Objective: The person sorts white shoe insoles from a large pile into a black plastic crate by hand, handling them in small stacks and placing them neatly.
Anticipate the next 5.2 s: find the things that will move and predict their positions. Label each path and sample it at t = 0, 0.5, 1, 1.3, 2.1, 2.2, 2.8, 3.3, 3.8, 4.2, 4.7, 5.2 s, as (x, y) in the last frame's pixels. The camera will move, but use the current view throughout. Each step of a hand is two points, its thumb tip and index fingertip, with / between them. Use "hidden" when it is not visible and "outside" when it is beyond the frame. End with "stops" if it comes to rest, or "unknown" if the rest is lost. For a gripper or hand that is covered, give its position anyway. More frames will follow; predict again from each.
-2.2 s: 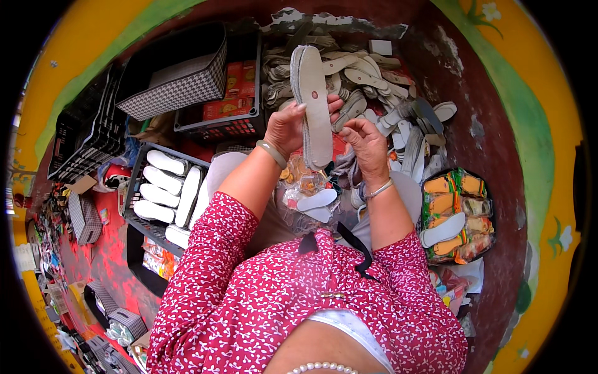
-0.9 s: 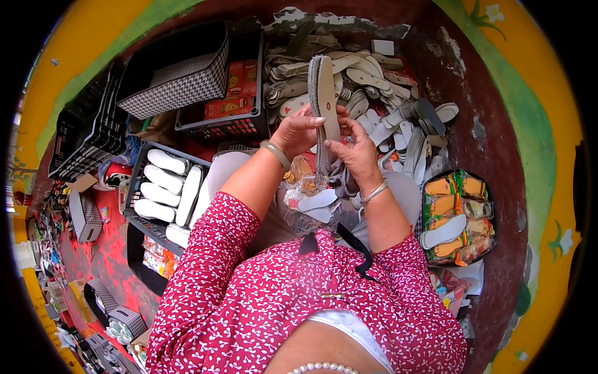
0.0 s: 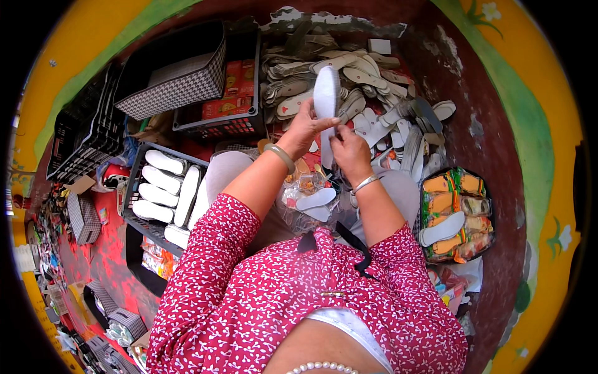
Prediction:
stack of white insoles: (326, 108) (334, 116) (332, 112) (336, 113) (334, 113) (333, 113) (340, 114) (338, 114) (339, 114) (336, 115) (347, 111) (362, 111)
white insole: hidden hidden hidden hidden hidden hidden hidden hidden hidden hidden (325, 114) (313, 103)
left hand: (334, 116)/(326, 98) (323, 104)/(340, 106) (331, 113)/(335, 101) (335, 118)/(333, 104) (331, 114)/(338, 106) (333, 119)/(336, 105) (330, 115)/(335, 103) (332, 115)/(337, 105) (334, 115)/(340, 108) (334, 123)/(342, 114) (325, 114)/(331, 102) (309, 102)/(314, 86)
right hand: (329, 138)/(335, 125) (341, 132)/(329, 126) (330, 134)/(331, 123) (331, 134)/(329, 125) (332, 133)/(329, 126) (329, 136)/(329, 126) (335, 134)/(331, 128) (333, 136)/(331, 125) (331, 138)/(331, 125) (330, 142)/(332, 128) (337, 135)/(333, 128) (355, 124)/(348, 123)

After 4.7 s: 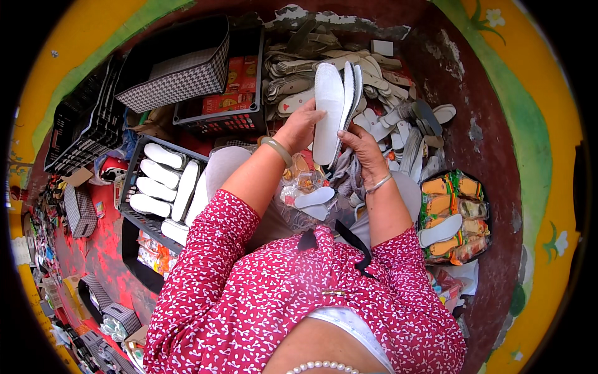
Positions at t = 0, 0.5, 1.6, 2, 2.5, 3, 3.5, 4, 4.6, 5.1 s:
stack of white insoles: (349, 110) (365, 111) (348, 129) (347, 130) (338, 130) (328, 130) (328, 130) (328, 130) (326, 131) (324, 127)
white insole: (328, 112) (316, 101) (139, 226) (147, 214) (156, 177) (158, 172) stops
left hand: (328, 112)/(334, 100) (313, 99)/(318, 83) (131, 221)/(133, 207) (143, 208)/(144, 209) (154, 173)/(153, 170) (159, 166)/(159, 164) (156, 169)/(155, 170) (161, 181)/(156, 182) (169, 175)/(155, 167) (166, 173)/(159, 166)
right hand: (339, 133)/(336, 126) (357, 123)/(350, 122) (355, 134)/(344, 131) (351, 136)/(341, 135) (340, 137)/(334, 138) (331, 138)/(327, 141) (331, 138)/(328, 141) (330, 139)/(327, 141) (328, 141)/(325, 143) (327, 140)/(322, 141)

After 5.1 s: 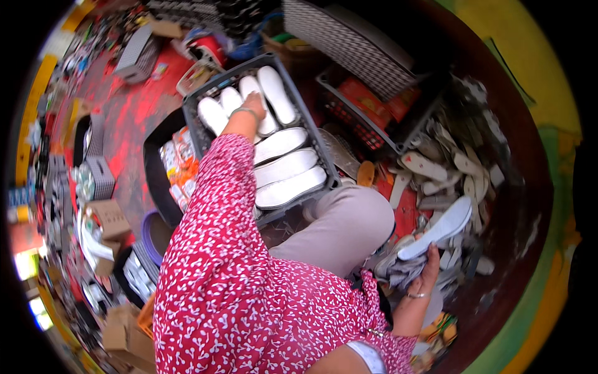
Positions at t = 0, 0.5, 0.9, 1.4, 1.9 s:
stack of white insoles: (437, 230) (452, 249) (455, 230) (441, 226) (436, 234)
left hand: (260, 108)/(257, 94) (378, 166)/(385, 156) (447, 257)/(453, 241) (436, 216)/(445, 206) (443, 215)/(448, 193)
right hand: (432, 244)/(425, 235) (443, 270)/(434, 243) (426, 256)/(439, 243) (432, 269)/(429, 257) (429, 275)/(427, 263)

